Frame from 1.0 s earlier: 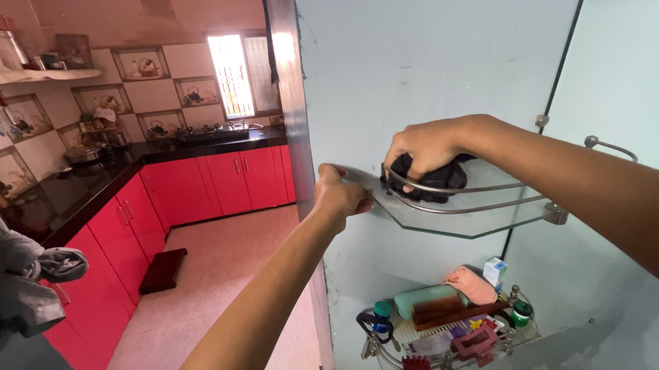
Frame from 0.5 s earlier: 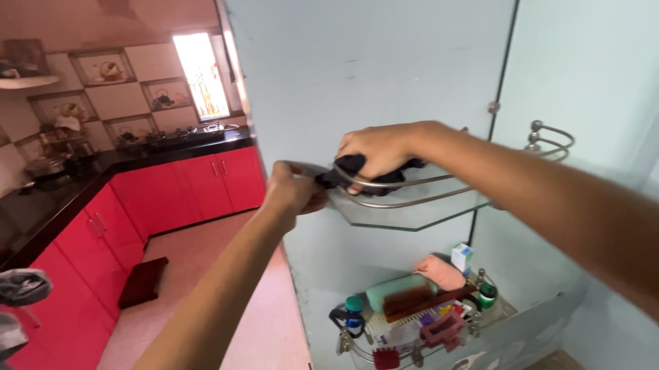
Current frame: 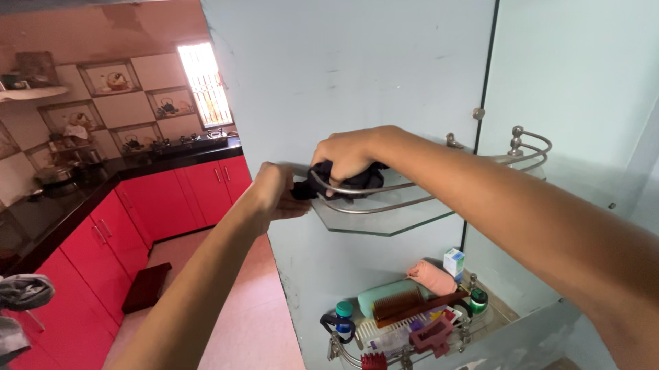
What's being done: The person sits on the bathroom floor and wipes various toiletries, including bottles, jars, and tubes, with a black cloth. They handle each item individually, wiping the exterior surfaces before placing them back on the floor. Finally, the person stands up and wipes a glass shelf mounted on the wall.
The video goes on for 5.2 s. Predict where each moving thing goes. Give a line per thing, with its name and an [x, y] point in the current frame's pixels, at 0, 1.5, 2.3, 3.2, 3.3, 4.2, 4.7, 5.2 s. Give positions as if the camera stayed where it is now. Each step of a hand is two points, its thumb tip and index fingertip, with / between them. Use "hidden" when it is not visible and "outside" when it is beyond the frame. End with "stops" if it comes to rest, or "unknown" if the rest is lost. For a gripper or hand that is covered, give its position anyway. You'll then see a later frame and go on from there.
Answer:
black cloth: [345, 179] [339, 180] [359, 185] [369, 185] [376, 174] [371, 173] [358, 176] [396, 171]
left hand: [289, 179]/[302, 189] [265, 175]/[278, 185] [260, 175]/[269, 180] [256, 177]/[264, 182] [257, 178]/[260, 181] [261, 177]/[261, 176] [263, 178]/[261, 176] [292, 195]/[267, 177]
right hand: [337, 198]/[329, 192] [333, 192]/[305, 196] [377, 187]/[347, 210] [382, 192]/[354, 212] [373, 188]/[344, 197] [353, 180]/[343, 172] [337, 176]/[322, 168] [371, 180]/[368, 173]

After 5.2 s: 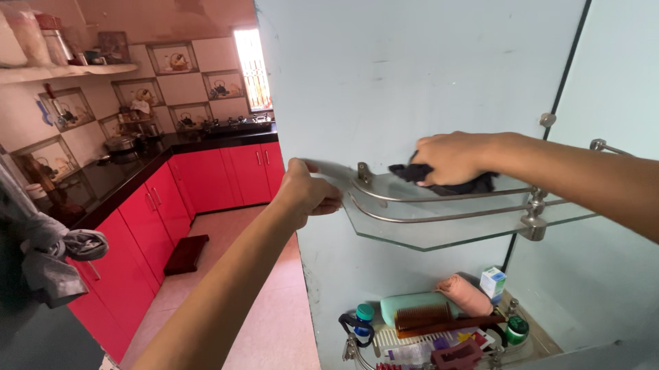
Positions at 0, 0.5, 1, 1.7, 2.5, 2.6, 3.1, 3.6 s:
black cloth: [451, 180] [412, 183] [482, 172] [399, 191] [391, 183] [395, 185] [379, 188] [372, 187]
left hand: [338, 191]/[315, 170] [341, 190]/[322, 168] [341, 189]/[321, 169] [308, 159]/[320, 178] [305, 163]/[308, 171] [304, 163]/[309, 174] [300, 162]/[306, 174] [299, 161]/[306, 175]
right hand: [422, 186]/[419, 178] [395, 184]/[389, 177] [451, 174]/[441, 163] [393, 203]/[374, 202] [365, 198]/[358, 184] [358, 193]/[363, 187] [361, 207]/[354, 204] [358, 202]/[351, 198]

